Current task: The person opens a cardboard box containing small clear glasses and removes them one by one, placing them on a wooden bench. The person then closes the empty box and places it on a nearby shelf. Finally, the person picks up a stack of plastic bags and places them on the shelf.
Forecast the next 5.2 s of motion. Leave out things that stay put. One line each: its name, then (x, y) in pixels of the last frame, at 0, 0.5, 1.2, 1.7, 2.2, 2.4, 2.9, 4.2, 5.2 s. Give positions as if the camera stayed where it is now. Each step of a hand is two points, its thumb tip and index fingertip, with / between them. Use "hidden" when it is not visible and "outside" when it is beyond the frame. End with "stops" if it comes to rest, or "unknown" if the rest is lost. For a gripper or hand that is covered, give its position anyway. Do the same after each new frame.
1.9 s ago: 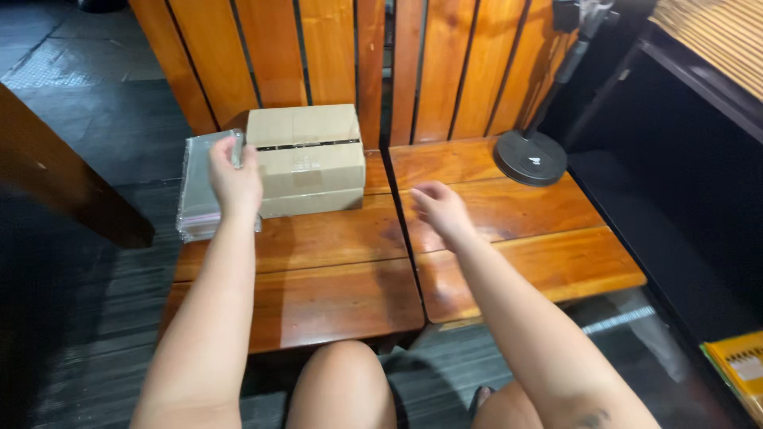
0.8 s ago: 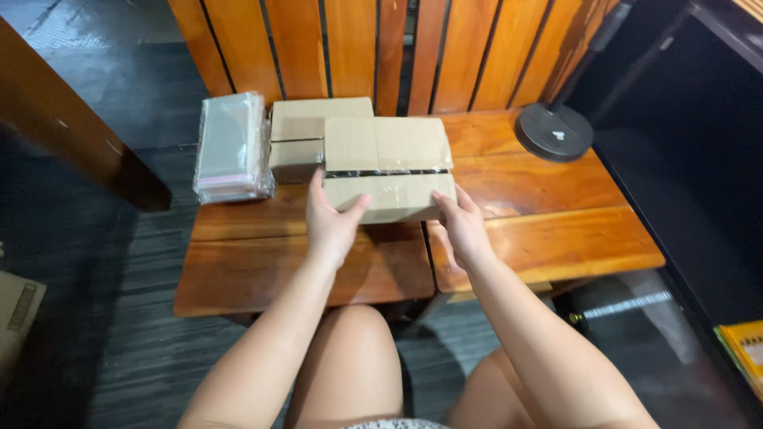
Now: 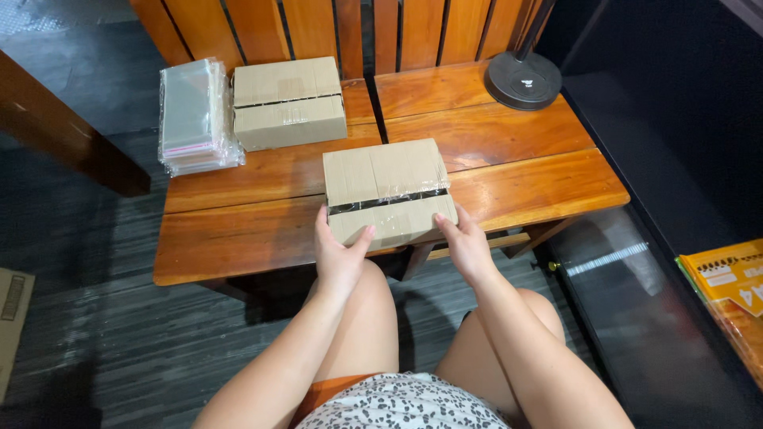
cardboard box with dividers: (387, 194) (387, 195) (382, 187) (383, 188) (384, 189) (384, 191) (384, 192) (392, 219) (382, 204)
left hand: (371, 230)/(321, 208) (342, 217)/(331, 207) (318, 132)/(329, 139) (314, 133)/(324, 143) (340, 247)/(326, 231) (343, 249)/(328, 228) (307, 226)/(326, 234) (408, 350)/(401, 326) (434, 225)/(427, 205)
right hand: (435, 214)/(444, 200) (437, 220)/(446, 200) (436, 220)/(445, 202) (434, 222)/(446, 203) (444, 220)/(456, 201) (441, 219)/(453, 200) (474, 199)/(458, 206) (453, 300)/(455, 280) (442, 225)/(451, 197)

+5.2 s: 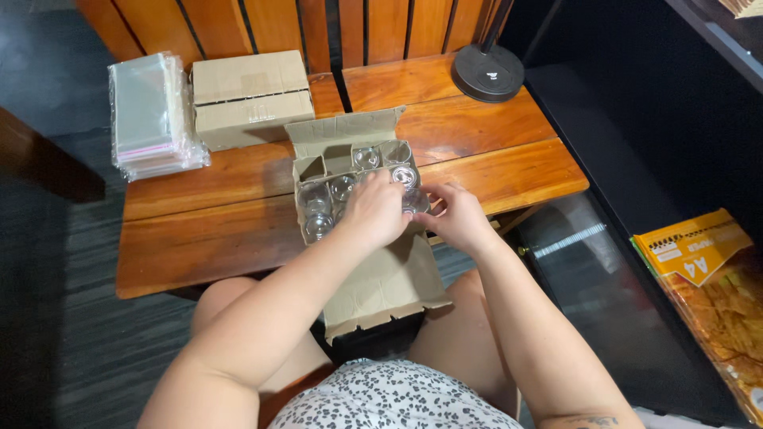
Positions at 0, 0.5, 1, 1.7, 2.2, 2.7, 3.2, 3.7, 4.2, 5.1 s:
small clear glass: (415, 204) (416, 200) (416, 201) (508, 140) (532, 107) (528, 94) stops
left hand: (408, 217)/(400, 198) (406, 218)/(397, 196) (408, 216)/(400, 192) (503, 154)/(497, 132) (524, 121)/(519, 108) (527, 107)/(516, 98) (531, 109)/(522, 97) (546, 130)/(531, 119) (456, 176)/(456, 147) (376, 229)/(370, 201)
right hand: (416, 218)/(423, 189) (415, 221)/(418, 189) (420, 219)/(421, 185) (498, 163)/(523, 123) (522, 118)/(548, 95) (524, 101)/(548, 85) (521, 99)/(543, 85) (531, 114)/(541, 106) (452, 148)/(453, 138) (387, 228)/(390, 196)

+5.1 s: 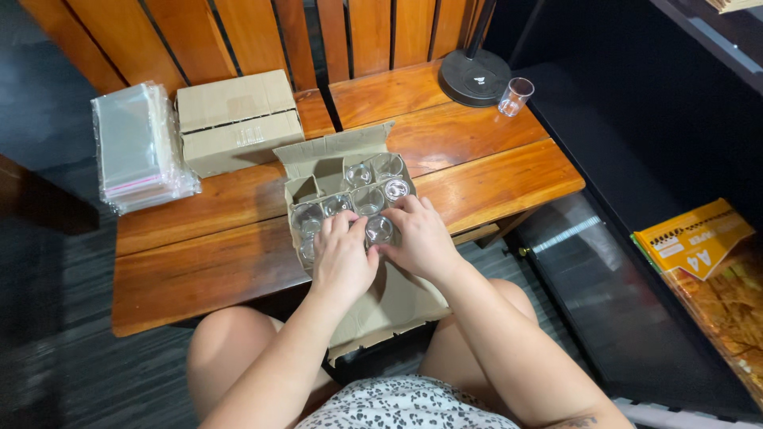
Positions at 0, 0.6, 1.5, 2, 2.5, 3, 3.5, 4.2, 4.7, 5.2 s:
small clear glass: (378, 230) (379, 231) (467, 189) (522, 160) (515, 136) (499, 114) (499, 107) stops
left hand: (373, 252)/(365, 223) (365, 238)/(367, 223) (442, 187)/(408, 176) (519, 146)/(513, 174) (529, 143)/(499, 131) (509, 131)/(497, 107) (508, 118)/(491, 106) (508, 115)/(493, 111) (533, 135)/(527, 132) (374, 211)/(363, 189)
right hand: (384, 251)/(385, 217) (376, 253)/(384, 220) (452, 199)/(467, 177) (516, 174)/(548, 152) (513, 153)/(533, 134) (498, 133)/(512, 117) (503, 119)/(511, 109) (500, 120)/(508, 110) (515, 124)/(526, 120) (478, 162)/(485, 155)

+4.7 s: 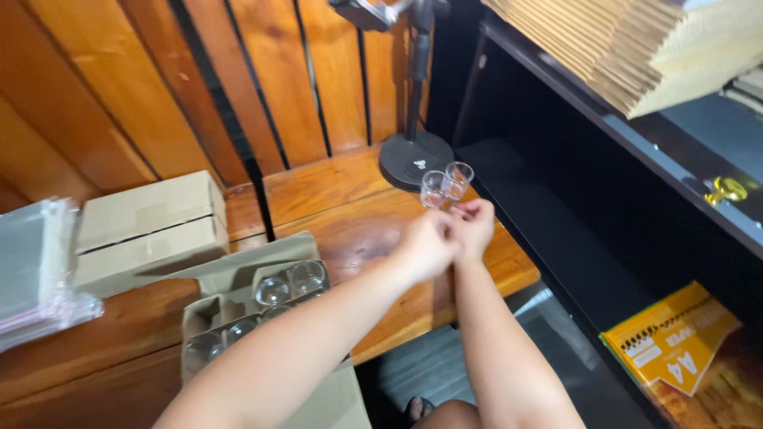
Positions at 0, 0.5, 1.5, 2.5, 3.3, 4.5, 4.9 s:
small clear glass: (276, 328) (276, 328) (276, 330) (354, 269) (401, 201) (407, 193) (407, 196)
left hand: (462, 238)/(458, 232) (252, 362)/(245, 329) (266, 361)/(253, 327) (357, 298)/(342, 249) (409, 217)/(394, 194) (414, 214)/(397, 197) (359, 257)/(353, 235)
right hand: (457, 211)/(468, 207) (406, 268)/(412, 260) (281, 357)/(276, 320) (344, 297)/(371, 258) (398, 215)/(413, 196) (410, 209)/(423, 200) (384, 231)/(400, 219)

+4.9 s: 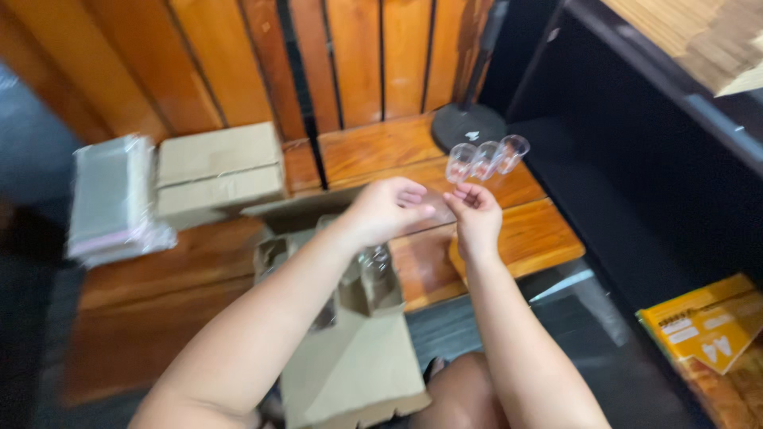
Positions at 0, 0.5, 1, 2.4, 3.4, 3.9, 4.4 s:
small clear glass: hidden (306, 324) (304, 321) (354, 275) (523, 209) (533, 182) (535, 176)
left hand: (431, 211)/(422, 192) (286, 316)/(284, 293) (291, 340)/(292, 305) (351, 291)/(341, 247) (532, 225)/(519, 197) (543, 199)/(521, 172) (540, 194)/(518, 181)
right hand: (444, 194)/(459, 185) (329, 292)/(329, 273) (326, 330)/(320, 303) (351, 298)/(364, 245) (513, 219)/(540, 199) (521, 189)/(546, 171) (520, 185)/(547, 175)

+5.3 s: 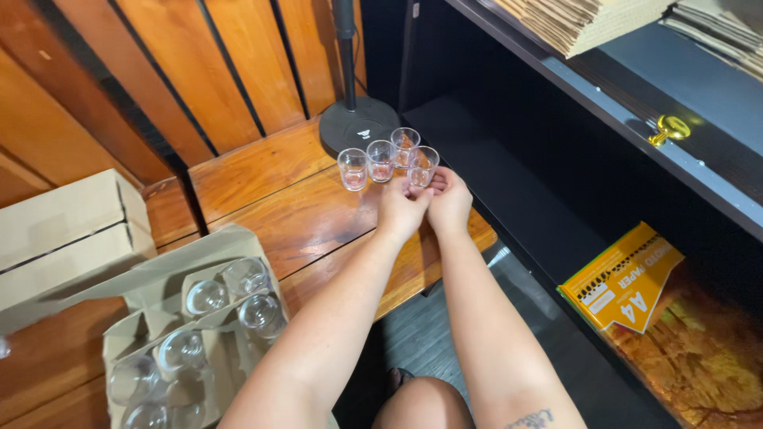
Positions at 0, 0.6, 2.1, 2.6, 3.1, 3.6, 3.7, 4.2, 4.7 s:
small clear glass: (182, 352) (182, 352) (167, 352) (225, 285) (330, 241) (388, 221) (391, 216) (396, 179) (397, 176)
left hand: (432, 190)/(411, 182) (379, 272)/(357, 242) (143, 380)/(139, 346) (205, 313)/(213, 288) (339, 269)/(316, 231) (400, 238)/(383, 209) (402, 231)/(386, 204) (410, 203)/(389, 183) (405, 192)/(385, 186)
right hand: (411, 187)/(426, 169) (339, 253)/(344, 234) (144, 398)/(139, 342) (204, 331)/(228, 270) (314, 289)/(345, 240) (385, 244)/(397, 221) (385, 240)/(401, 215) (393, 204)/(409, 187) (400, 199)/(409, 187)

